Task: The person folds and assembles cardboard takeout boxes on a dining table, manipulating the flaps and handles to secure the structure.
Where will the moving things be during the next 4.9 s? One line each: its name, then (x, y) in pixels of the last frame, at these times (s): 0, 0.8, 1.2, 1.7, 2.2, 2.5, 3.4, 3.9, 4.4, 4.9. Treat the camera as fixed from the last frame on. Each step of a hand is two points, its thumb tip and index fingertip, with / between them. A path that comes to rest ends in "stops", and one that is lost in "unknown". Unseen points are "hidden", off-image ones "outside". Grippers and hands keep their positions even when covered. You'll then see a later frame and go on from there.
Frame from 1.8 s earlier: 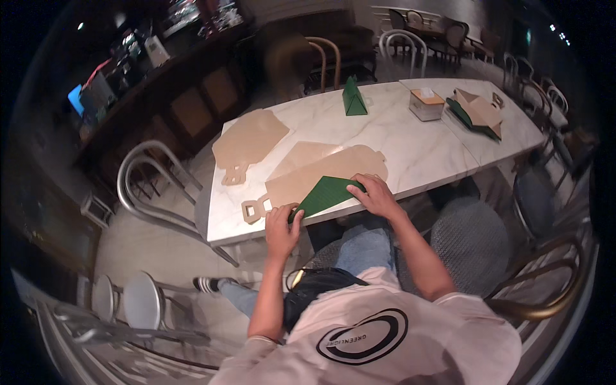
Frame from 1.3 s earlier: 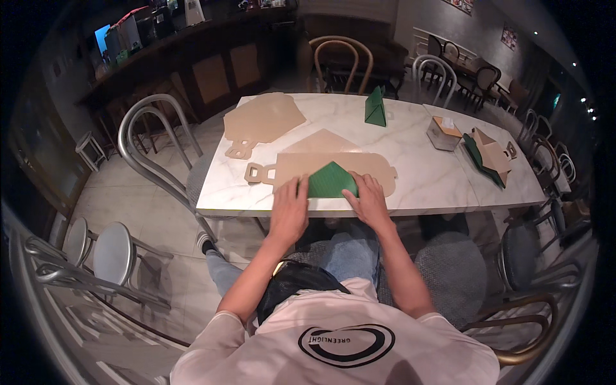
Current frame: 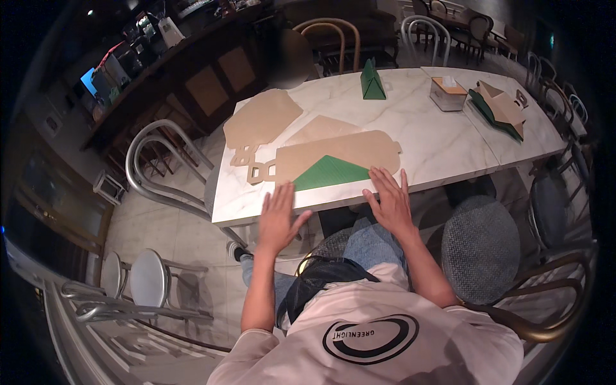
green and brown cardboard takeout box: (329, 158) (332, 158) (325, 159) (316, 158) (320, 170) (314, 165) (339, 153) (329, 171) (333, 162) (321, 164)
left hand: (314, 214)/(294, 184) (305, 216)/(287, 188) (365, 218)/(345, 179) (304, 212)/(286, 190) (319, 252)/(313, 213) (326, 232)/(326, 215) (313, 209)/(313, 180) (313, 209)/(315, 200) (285, 209)/(286, 192) (341, 228)/(334, 210)
right hand: (367, 191)/(374, 172) (348, 195)/(358, 174) (360, 194)/(369, 172) (371, 188)/(377, 164) (358, 190)/(368, 161) (369, 206)/(363, 191) (424, 165)/(435, 144) (372, 202)/(369, 188) (362, 160)/(368, 153) (362, 215)/(356, 198)

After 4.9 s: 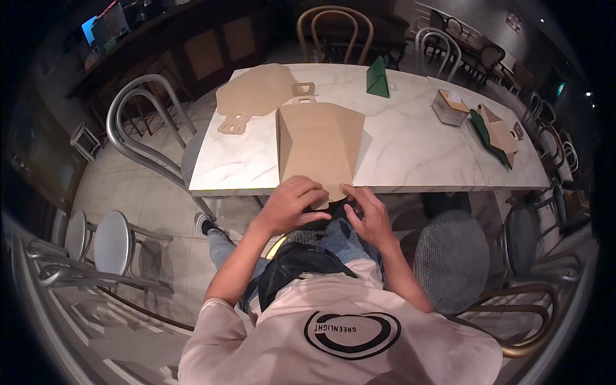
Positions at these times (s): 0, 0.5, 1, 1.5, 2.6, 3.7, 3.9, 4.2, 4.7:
green and brown cardboard takeout box: (318, 146) (322, 148) (341, 169) (343, 171) (348, 152) (334, 154) (334, 151) (336, 146) (331, 144)
left hand: (327, 216)/(324, 196) (288, 196)/(291, 187) (270, 162)/(272, 143) (303, 117)/(299, 110) (309, 148)/(307, 136) (284, 187)/(300, 163) (294, 181)/(302, 162) (305, 158)/(287, 114) (329, 176)/(302, 132)
right hand: (350, 206)/(347, 188) (343, 195)/(342, 192) (397, 183)/(392, 184) (387, 197)/(394, 176) (375, 190)/(386, 172) (378, 191)/(368, 172) (370, 177)/(368, 157) (365, 162)/(383, 124) (391, 174)/(416, 153)

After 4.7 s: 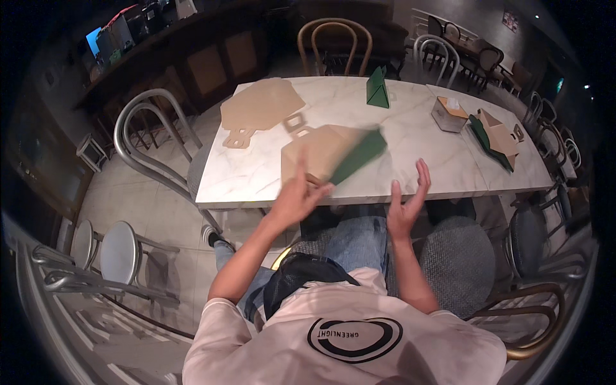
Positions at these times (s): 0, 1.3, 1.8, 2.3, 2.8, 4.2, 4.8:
green and brown cardboard takeout box: (329, 156) (333, 169) (328, 155) (350, 184) (351, 184) (339, 189) (333, 189)
left hand: (329, 188)/(301, 145) (284, 203)/(304, 181) (321, 202)/(319, 178) (370, 190)/(361, 155) (376, 187)/(360, 154) (362, 158)/(359, 143) (368, 184)/(366, 174)
right hand: (389, 182)/(413, 161) (381, 205)/(368, 187) (376, 178)/(381, 160) (389, 148)/(378, 140) (376, 132)/(365, 131) (372, 131)/(366, 146) (380, 141)/(374, 138)

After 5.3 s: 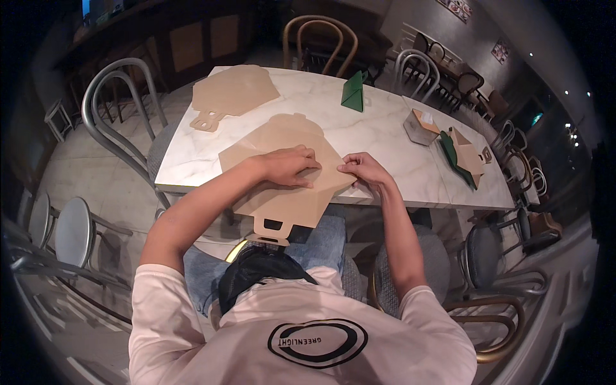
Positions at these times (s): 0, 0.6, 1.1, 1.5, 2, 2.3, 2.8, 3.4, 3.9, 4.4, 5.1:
green and brown cardboard takeout box: (287, 173) (285, 169) (272, 177) (278, 178) (296, 186) (300, 189) (293, 189) (290, 190) (292, 188) (285, 189) (281, 173)
left hand: (309, 189)/(320, 168) (329, 172)/(318, 166) (314, 193)/(312, 187) (316, 197)/(310, 189) (286, 189)/(296, 168) (301, 180)/(299, 151) (306, 178)/(304, 149) (306, 166)/(304, 148) (309, 159)/(304, 151) (314, 163)/(315, 151) (297, 185)/(311, 166)
right hand: (339, 167)/(338, 167) (335, 182)/(337, 178) (337, 191)/(331, 206) (340, 204)/(336, 216) (354, 218)/(343, 214) (381, 177)/(365, 169) (336, 131)/(306, 138) (322, 146)/(314, 148) (316, 132)/(309, 142) (321, 129)/(310, 143) (336, 166)/(336, 156)

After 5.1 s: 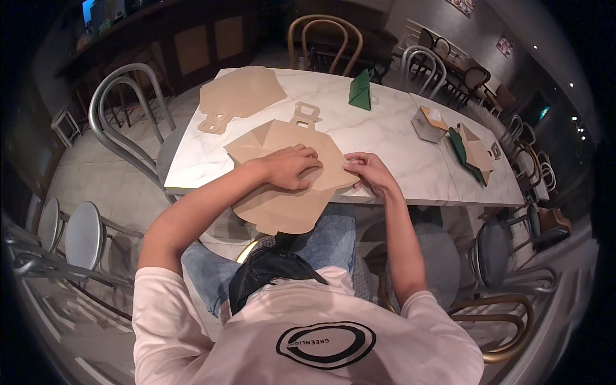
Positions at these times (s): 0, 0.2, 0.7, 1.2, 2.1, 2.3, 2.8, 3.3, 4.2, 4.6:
green and brown cardboard takeout box: (291, 173) (289, 174) (283, 167) (278, 162) (314, 165) (306, 164) (325, 154) (316, 146) (313, 169) (314, 169)
left hand: (307, 185)/(320, 166) (307, 186)/(319, 165) (328, 181)/(317, 179) (307, 189)/(295, 182) (240, 153)/(231, 131) (226, 156)/(209, 140) (268, 180)/(248, 153) (291, 195)/(286, 168) (269, 164)/(266, 144) (282, 175)/(280, 142)
right hand: (346, 166)/(345, 155) (338, 172)/(338, 169) (335, 189)/(338, 183) (321, 198)/(321, 213) (366, 203)/(366, 204) (374, 211)/(374, 213) (358, 210)/(364, 214) (416, 194)/(415, 186) (358, 183)/(364, 143) (342, 185)/(351, 153)

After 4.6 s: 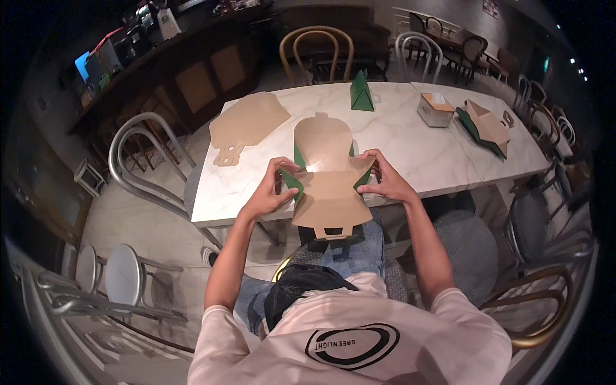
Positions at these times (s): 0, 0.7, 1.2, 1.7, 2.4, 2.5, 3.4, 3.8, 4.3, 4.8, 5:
green and brown cardboard takeout box: (327, 181) (324, 172) (317, 170) (315, 171) (310, 173) (308, 177) stops
left hand: (298, 193)/(290, 162) (303, 206)/(273, 156) (292, 180)/(287, 162) (293, 187)/(281, 158) (285, 149)/(285, 144) (286, 151)/(286, 145) (292, 148)/(295, 148) (289, 152)/(294, 155) (290, 154)/(294, 156) stops
right hand: (358, 191)/(361, 158) (357, 187)/(357, 159) (337, 148)/(342, 135) (327, 152)/(349, 129) (325, 171)/(331, 131) (324, 173)/(324, 133) (323, 168)/(319, 154) (324, 160)/(322, 152) (323, 158)/(322, 149) stops

